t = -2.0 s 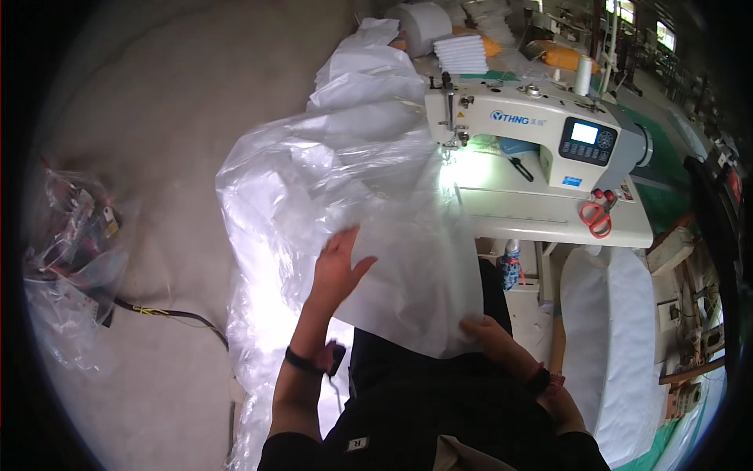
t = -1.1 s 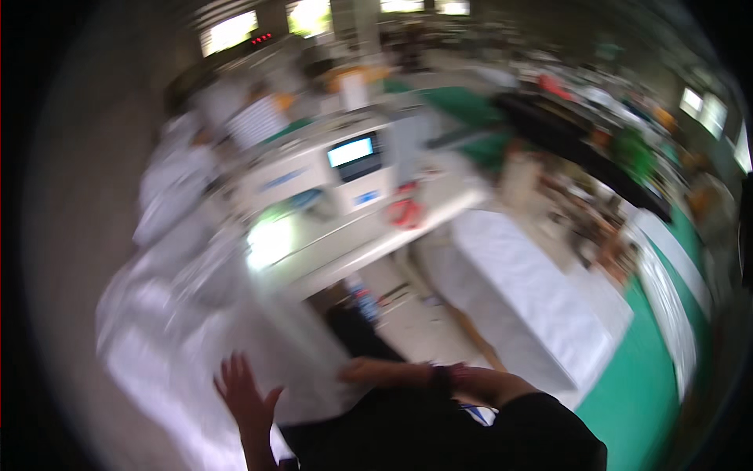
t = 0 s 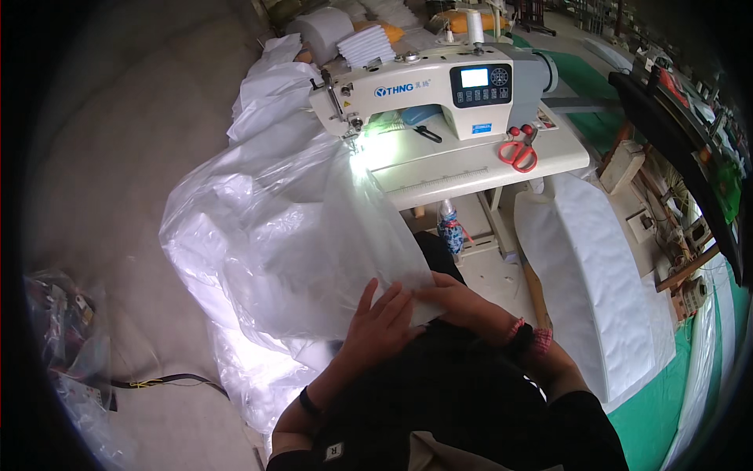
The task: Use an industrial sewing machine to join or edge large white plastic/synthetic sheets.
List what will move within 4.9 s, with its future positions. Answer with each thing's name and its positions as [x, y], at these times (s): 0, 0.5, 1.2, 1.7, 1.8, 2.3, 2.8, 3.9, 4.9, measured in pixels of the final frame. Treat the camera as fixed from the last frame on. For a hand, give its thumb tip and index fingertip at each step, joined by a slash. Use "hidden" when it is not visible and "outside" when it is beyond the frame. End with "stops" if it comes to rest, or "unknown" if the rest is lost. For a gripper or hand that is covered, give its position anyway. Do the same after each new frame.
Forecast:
translucent plastic sheet: [288, 247] [290, 242] [275, 234] [271, 210] [271, 208] [265, 188] [261, 176] [262, 168] [261, 178]
left hand: [415, 327]/[412, 304] [431, 346]/[427, 322] [235, 329]/[227, 316] [249, 283]/[239, 265] [249, 274]/[240, 256] [255, 238]/[249, 213] [257, 215]/[253, 197] [357, 169]/[353, 172] [362, 171]/[349, 173]
right hand: [416, 289]/[402, 283] [419, 287]/[406, 292] [404, 321]/[389, 302] [391, 279]/[380, 261] [389, 269]/[378, 246] [373, 221]/[371, 201] [364, 182]/[366, 177] [367, 164]/[370, 177] [373, 182]/[371, 176]

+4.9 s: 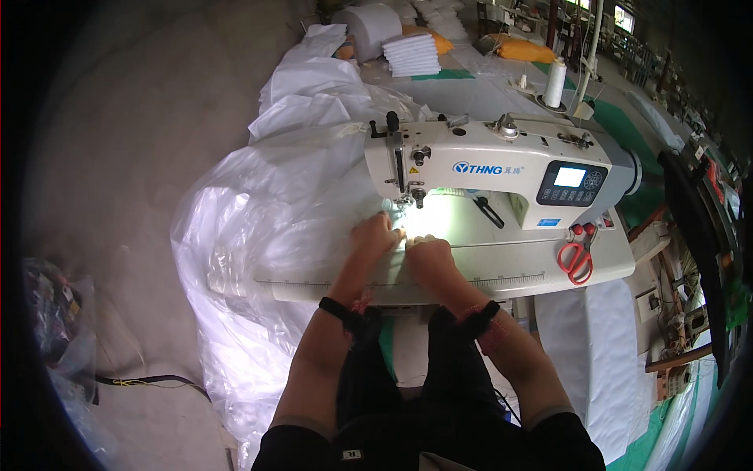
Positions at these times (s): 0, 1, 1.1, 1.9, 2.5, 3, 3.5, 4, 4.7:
translucent plastic sheet: [282, 218] [271, 210] [269, 209] [260, 281] [336, 298] [311, 289] [283, 317] [333, 319] hidden
white woven sheet: [600, 359] [600, 359] [600, 359] [600, 359] [600, 359] [600, 359] [600, 359] [600, 359] [624, 374]
left hand: [404, 234]/[387, 230] [366, 212]/[353, 192] [365, 210]/[352, 191] [402, 293]/[398, 295] [249, 254]/[210, 243] [171, 293]/[166, 289] [272, 260]/[263, 240] [331, 239]/[329, 217] [370, 249]/[364, 226]
right hand: [415, 254]/[414, 245] [407, 240]/[409, 235] [407, 240]/[409, 235] [360, 353]/[356, 340] [544, 332]/[532, 326] [436, 344]/[428, 336] [360, 395]/[361, 389] [573, 386]/[577, 384] [595, 464]/[592, 465]

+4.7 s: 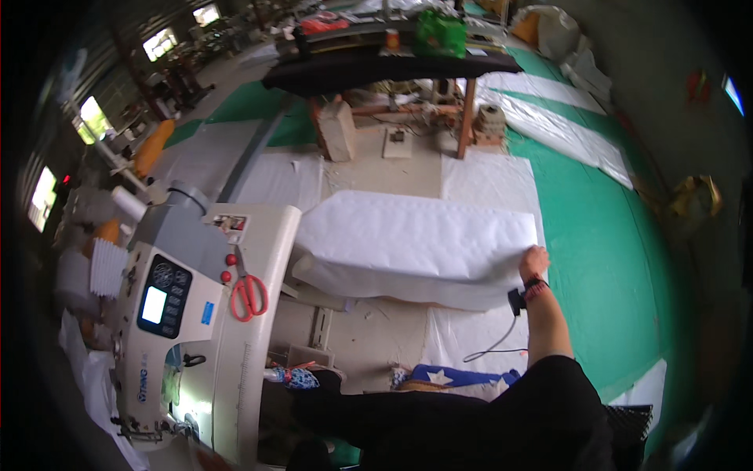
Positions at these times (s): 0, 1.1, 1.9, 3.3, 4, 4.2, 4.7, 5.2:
white woven sheet: [418, 235] [437, 228] [321, 392] outside outside outside outside outside
white woven sheet: hidden hidden hidden [378, 277] [400, 265] stops
left hand: [219, 456]/[202, 452] [206, 443]/[189, 436] [313, 379]/[314, 367] outside unknown
right hand: [532, 252]/[532, 254] [484, 223]/[489, 221] [387, 352]/[368, 287] [400, 237]/[402, 222] outside outside outside [218, 444]/[218, 437]

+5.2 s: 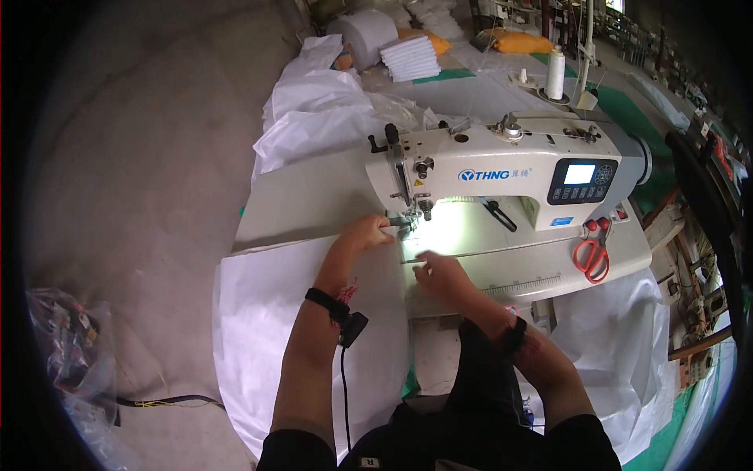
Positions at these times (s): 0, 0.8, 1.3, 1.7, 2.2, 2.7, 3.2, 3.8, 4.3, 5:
white woven sheet: [308, 341] [362, 290] [379, 301] [339, 296] [304, 336] [304, 335] [307, 331] [305, 340] [309, 330] [306, 330]
left hand: [392, 240]/[384, 230] [397, 223]/[396, 230] [400, 232]/[399, 236] [404, 229]/[400, 233] [410, 231]/[404, 233] [416, 253]/[416, 242] [411, 247]/[413, 236] [418, 252]/[414, 243] stops
right hand: [417, 267]/[421, 262] [396, 236]/[401, 227] [410, 313]/[417, 309] [399, 248]/[400, 250] [412, 271]/[414, 256] [416, 273]/[416, 264] [417, 270]/[419, 263] [436, 215]/[433, 214] [429, 202]/[425, 204] [445, 272]/[440, 267]

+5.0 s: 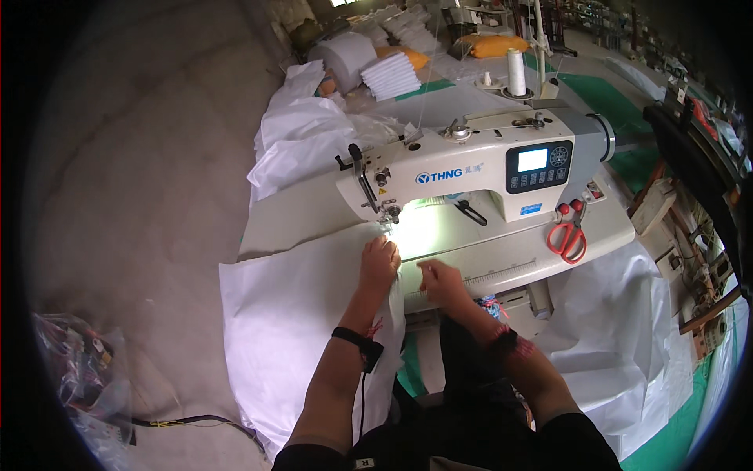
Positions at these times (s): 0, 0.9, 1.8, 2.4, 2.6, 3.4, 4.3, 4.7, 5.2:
translucent plastic sheet: hidden hidden [190, 381] [190, 381] [190, 381] [190, 381] [272, 448] [275, 457] outside
white woven sheet: [304, 336] [309, 336] [309, 332] [306, 331] [303, 327] [283, 298] [286, 333] [276, 326] [262, 374]
black thread snips: [471, 212] [476, 211] [393, 231] [478, 210] stops
left hand: [396, 254]/[394, 249] [385, 229]/[382, 226] [382, 231]/[380, 234] [318, 326]/[312, 317] [330, 351]/[318, 336] [283, 313]/[281, 296] [347, 361]/[336, 350] [327, 413]/[328, 414] [359, 446]/[357, 442]
right hand: [424, 271]/[420, 267] [475, 227]/[476, 215] [401, 249]/[402, 244] [436, 339]/[431, 336] [386, 328]/[387, 321] [352, 418]/[358, 413] [364, 398]/[362, 398] [390, 395]/[390, 400] [373, 379]/[370, 388]

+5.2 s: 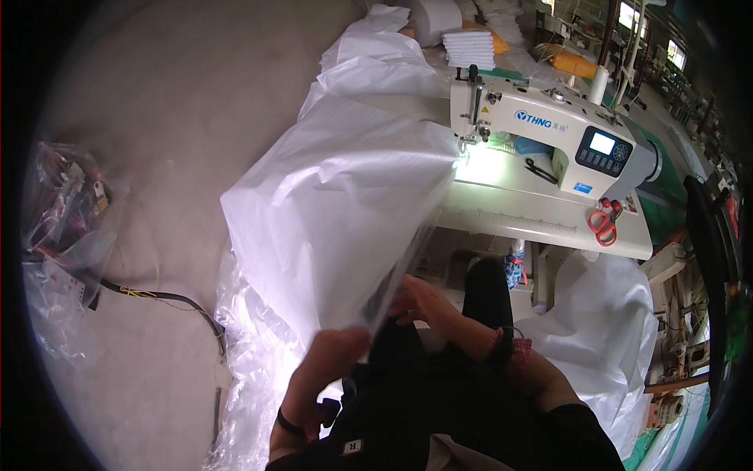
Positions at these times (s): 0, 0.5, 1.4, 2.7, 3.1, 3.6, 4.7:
translucent plastic sheet: [259, 371] [265, 371] [256, 411] [224, 296] [224, 296] [224, 296] [263, 355]
white woven sheet: [329, 212] [329, 222] [318, 262] [330, 230] [324, 209] [330, 248] [372, 232]
left hand: [370, 350]/[369, 345] [348, 314]/[347, 291] [362, 332]/[351, 312] [271, 278]/[275, 276] [283, 289]/[293, 278] [330, 323]/[335, 317] [427, 339]/[415, 342]
right hand: [408, 281]/[397, 293] [391, 354]/[386, 362] [414, 381]/[411, 380] [281, 342]/[276, 322] [267, 327]/[265, 318] [374, 324]/[393, 333] [466, 191]/[473, 194]

